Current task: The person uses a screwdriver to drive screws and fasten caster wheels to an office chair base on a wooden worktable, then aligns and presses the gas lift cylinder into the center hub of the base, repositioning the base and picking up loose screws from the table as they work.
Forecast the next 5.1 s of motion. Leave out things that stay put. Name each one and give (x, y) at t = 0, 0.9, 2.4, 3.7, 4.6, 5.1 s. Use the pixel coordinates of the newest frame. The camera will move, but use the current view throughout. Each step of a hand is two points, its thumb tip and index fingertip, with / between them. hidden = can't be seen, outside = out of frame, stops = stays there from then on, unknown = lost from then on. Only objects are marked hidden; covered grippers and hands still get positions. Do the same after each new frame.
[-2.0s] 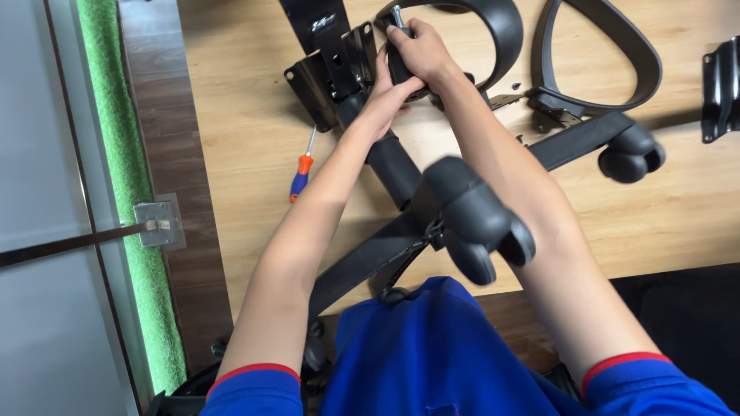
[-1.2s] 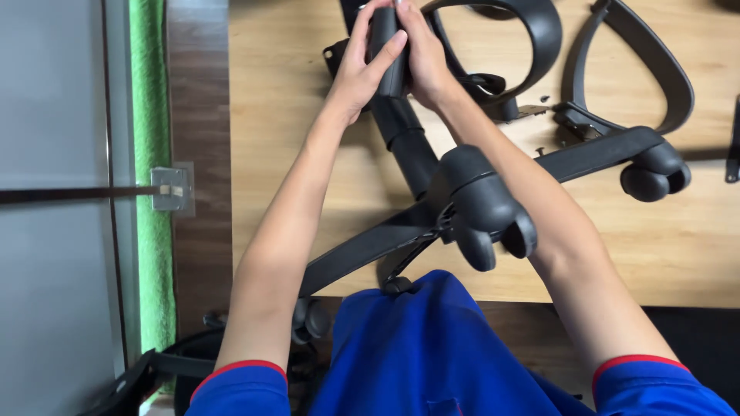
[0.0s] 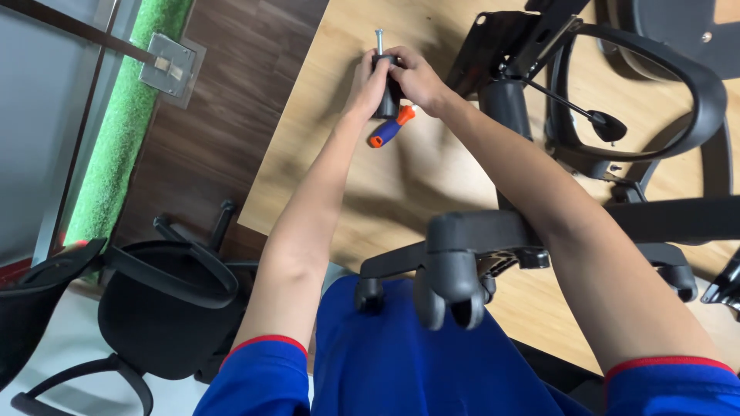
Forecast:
black cylindrical knob with bolt: (385, 83) (394, 83) (437, 75) stops
black five-leg chair base assembly: (520, 237) (520, 237) (520, 223) (571, 234) (575, 228) (553, 221)
left hand: (383, 58)/(385, 54) (391, 59)/(386, 40) (519, 89)/(519, 48) (578, 218)/(604, 192) (535, 110)/(546, 83) (538, 51)/(533, 42)
right hand: (389, 67)/(381, 56) (403, 72)/(409, 55) (537, 82)/(570, 55) (645, 226)/(645, 218) (644, 208)/(636, 201) (642, 214)/(620, 208)

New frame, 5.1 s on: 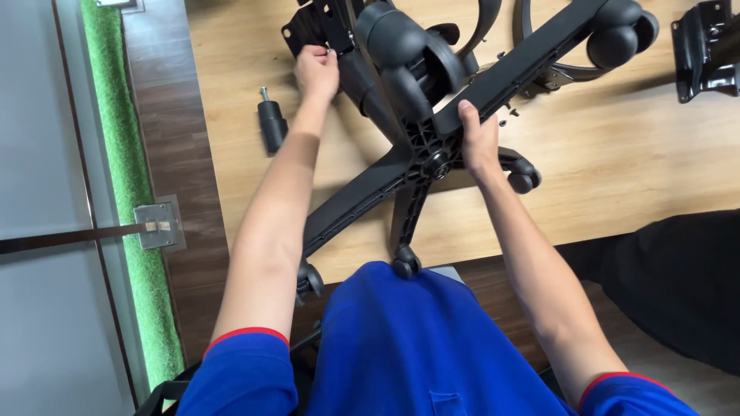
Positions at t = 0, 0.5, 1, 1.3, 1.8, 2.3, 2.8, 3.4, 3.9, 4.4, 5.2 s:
black five-leg chair base assembly: (430, 156) (423, 161) (416, 159) (411, 161) (422, 160) (412, 155) (408, 159) (413, 164) (412, 162) (406, 158) (405, 162)
left hand: (330, 48)/(323, 46) (321, 51)/(318, 49) (326, 50)/(314, 49) (318, 41)/(324, 50) (395, 60)/(389, 41) (376, 96)/(364, 53) (361, 88)/(354, 68) (389, 91)/(374, 58) (381, 79)/(345, 37) (377, 80)/(331, 40) (302, 55)/(313, 52)
right hand: (464, 102)/(454, 109) (458, 105)/(451, 113) (454, 107)/(446, 117) (456, 108)/(445, 116) (451, 108)/(441, 111) (450, 109)/(438, 118) (449, 113)/(440, 120) (450, 119)/(435, 121) (451, 118)/(438, 117) (450, 101)/(441, 108) (479, 43)/(443, 42)

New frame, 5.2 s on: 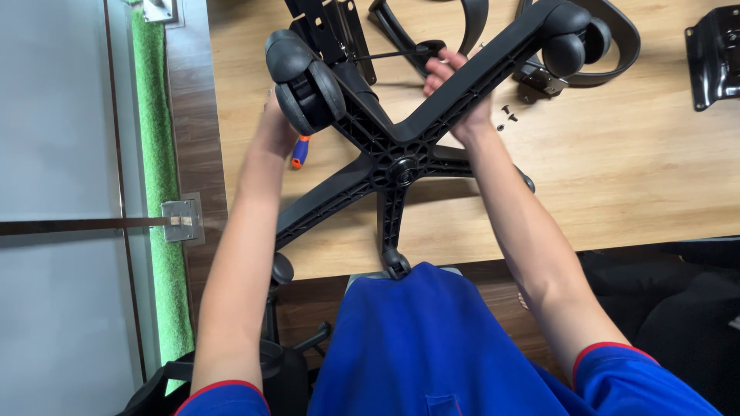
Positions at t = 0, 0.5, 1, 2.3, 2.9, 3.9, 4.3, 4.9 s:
orange and blue screwdriver: (302, 143) (302, 143) (302, 143) (302, 143) (302, 143) (310, 138) (315, 133) (345, 74)
black five-leg chair base assembly: (400, 166) (403, 168) (406, 162) (400, 162) (401, 165) (409, 174) stops
left hand: (300, 64)/(313, 62) (333, 95)/(339, 75) (309, 55)/(326, 29) (295, 33)/(334, 26) (293, 32)/(338, 24) (312, 157)/(305, 148) (321, 138)/(313, 146) (344, 85)/(337, 105)
right hand: (469, 53)/(437, 53) (486, 53)/(452, 52) (460, 55)/(463, 71) (397, 78)/(406, 68) (399, 83)/(409, 74) (402, 98)/(416, 87) (403, 99)/(415, 88) (432, 127)/(433, 110)

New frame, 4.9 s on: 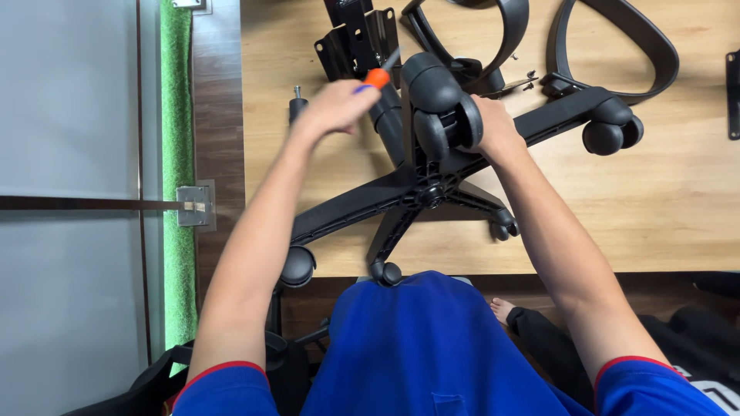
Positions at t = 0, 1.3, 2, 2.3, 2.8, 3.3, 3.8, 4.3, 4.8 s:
orange and blue screwdriver: (376, 80) (485, 49) (474, 58) (472, 57) (473, 61) (471, 62) (475, 78) (474, 76) (505, 44)
black five-leg chair base assembly: (429, 191) (432, 186) (436, 180) (433, 181) (431, 182) (429, 178) (432, 174) (432, 172) (444, 185)
left hand: (374, 92)/(365, 111) (411, 125)/(403, 114) (404, 83)/(433, 94) (386, 87)/(416, 93) (402, 86)/(412, 84) (390, 48)/(431, 63) (401, 21)/(446, 61) (400, 15)/(430, 53) (388, 33)/(408, 26)
right hand: (458, 141)/(461, 123) (473, 50)/(470, 69) (462, 57)/(466, 78) (460, 57)/(463, 80) (459, 58)/(464, 83) (456, 61)/(459, 77) (467, 56)/(460, 73) (463, 47)/(462, 69) (497, 34)/(476, 56)

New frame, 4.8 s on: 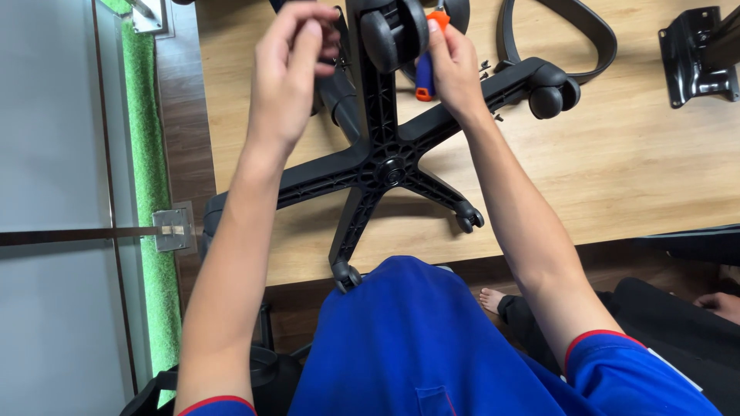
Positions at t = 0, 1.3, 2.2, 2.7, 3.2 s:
orange and blue screwdriver: (435, 30) (442, 107) (408, 28) outside outside
black five-leg chair base assembly: (392, 168) (400, 166) (384, 158) (401, 184) (400, 176)
left hand: (315, 25)/(336, 18) (398, 165)/(385, 101) (292, 69)/(278, 41) outside outside
right hand: (432, 24)/(417, 47) (434, 67)/(431, 83) (396, 37)/(394, 50) outside outside

